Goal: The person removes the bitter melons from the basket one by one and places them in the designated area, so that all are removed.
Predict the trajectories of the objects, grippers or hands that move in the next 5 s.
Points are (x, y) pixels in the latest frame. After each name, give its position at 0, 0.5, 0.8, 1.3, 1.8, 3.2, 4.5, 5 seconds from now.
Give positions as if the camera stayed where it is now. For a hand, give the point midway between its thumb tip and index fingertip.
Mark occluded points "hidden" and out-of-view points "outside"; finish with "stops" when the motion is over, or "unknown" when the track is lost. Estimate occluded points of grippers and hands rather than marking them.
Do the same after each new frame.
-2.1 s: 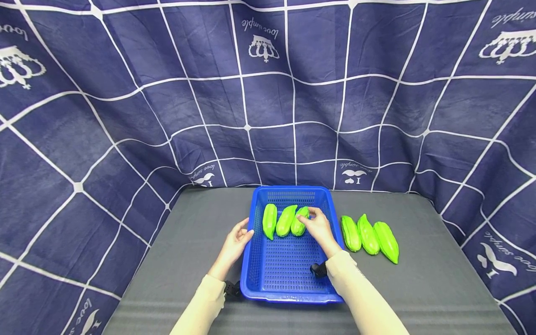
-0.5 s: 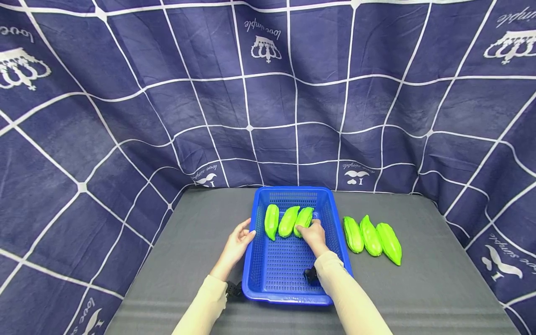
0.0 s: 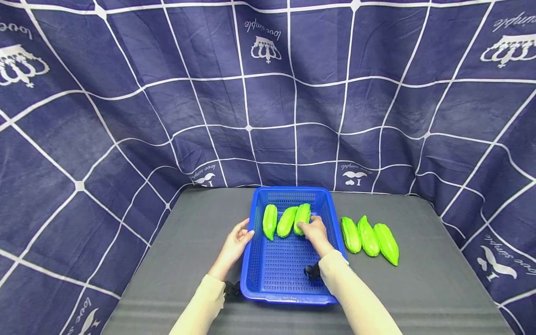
green bitter melon: (302, 218) (306, 207) (312, 202) (330, 201) (347, 207) (357, 242) (356, 271) (356, 275)
right hand: (304, 223) (309, 213) (314, 210) (333, 209) (351, 214) (362, 251) (360, 280) (359, 285)

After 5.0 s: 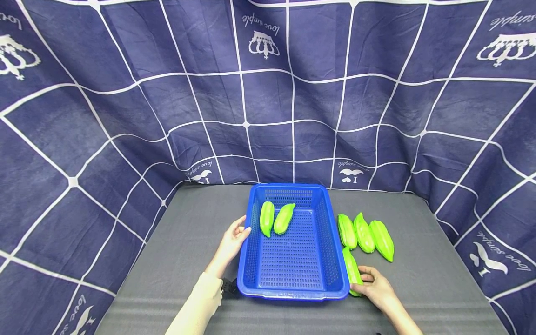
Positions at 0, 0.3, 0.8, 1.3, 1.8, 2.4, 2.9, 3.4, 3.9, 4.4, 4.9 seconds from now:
right hand: (355, 281) (355, 281) (355, 279) (357, 263) (348, 230) (320, 208) (301, 207) (289, 213) (284, 218) (281, 221) (281, 222)

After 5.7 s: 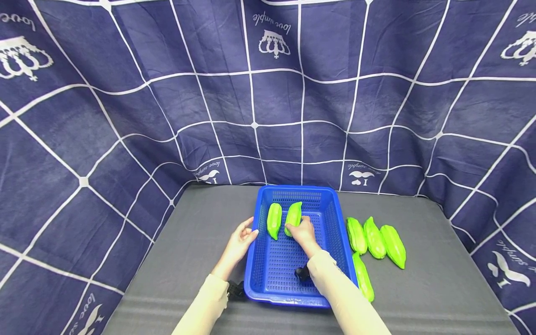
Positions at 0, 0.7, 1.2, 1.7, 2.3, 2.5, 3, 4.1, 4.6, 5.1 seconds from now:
green bitter melon: (293, 218) (297, 214) (306, 210) (334, 213) (364, 229) (370, 234) (382, 254) (382, 280) stops
right hand: (292, 224) (298, 219) (307, 217) (336, 220) (369, 237) (376, 243) (388, 262) (386, 287) stops

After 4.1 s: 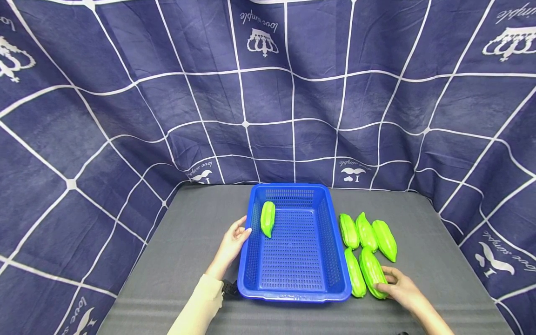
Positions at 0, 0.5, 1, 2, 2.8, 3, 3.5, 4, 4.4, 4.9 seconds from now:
right hand: (378, 281) (377, 283) (376, 284) (375, 277) (369, 249) (362, 241) (336, 225) (313, 211) (296, 206) (278, 207)

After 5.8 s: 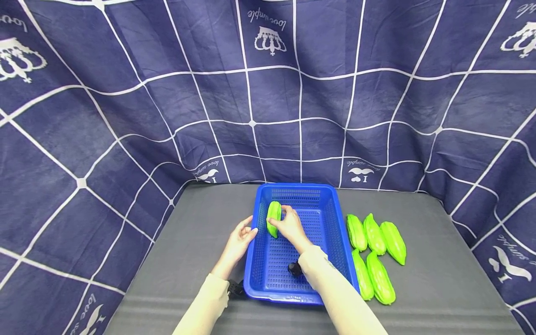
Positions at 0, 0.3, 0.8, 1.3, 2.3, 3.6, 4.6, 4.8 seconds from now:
green bitter melon: (274, 218) (274, 217) (274, 218) (274, 217) (275, 218) (300, 204) (361, 217) (374, 226)
right hand: (272, 215) (271, 216) (271, 220) (274, 222) (275, 222) (303, 208) (368, 224) (382, 232)

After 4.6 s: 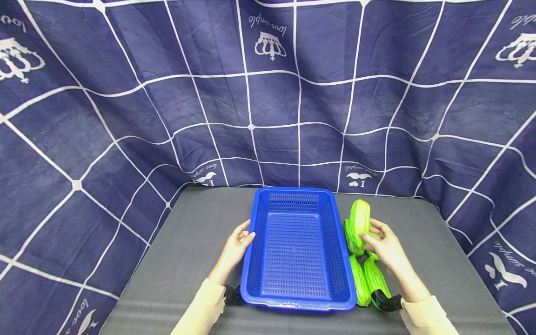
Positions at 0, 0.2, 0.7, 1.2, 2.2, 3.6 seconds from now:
green bitter melon: (359, 222) (372, 231) (391, 259) (398, 280) (398, 291) (400, 292)
right hand: (366, 229) (379, 237) (399, 264) (407, 285) (405, 296) (395, 264)

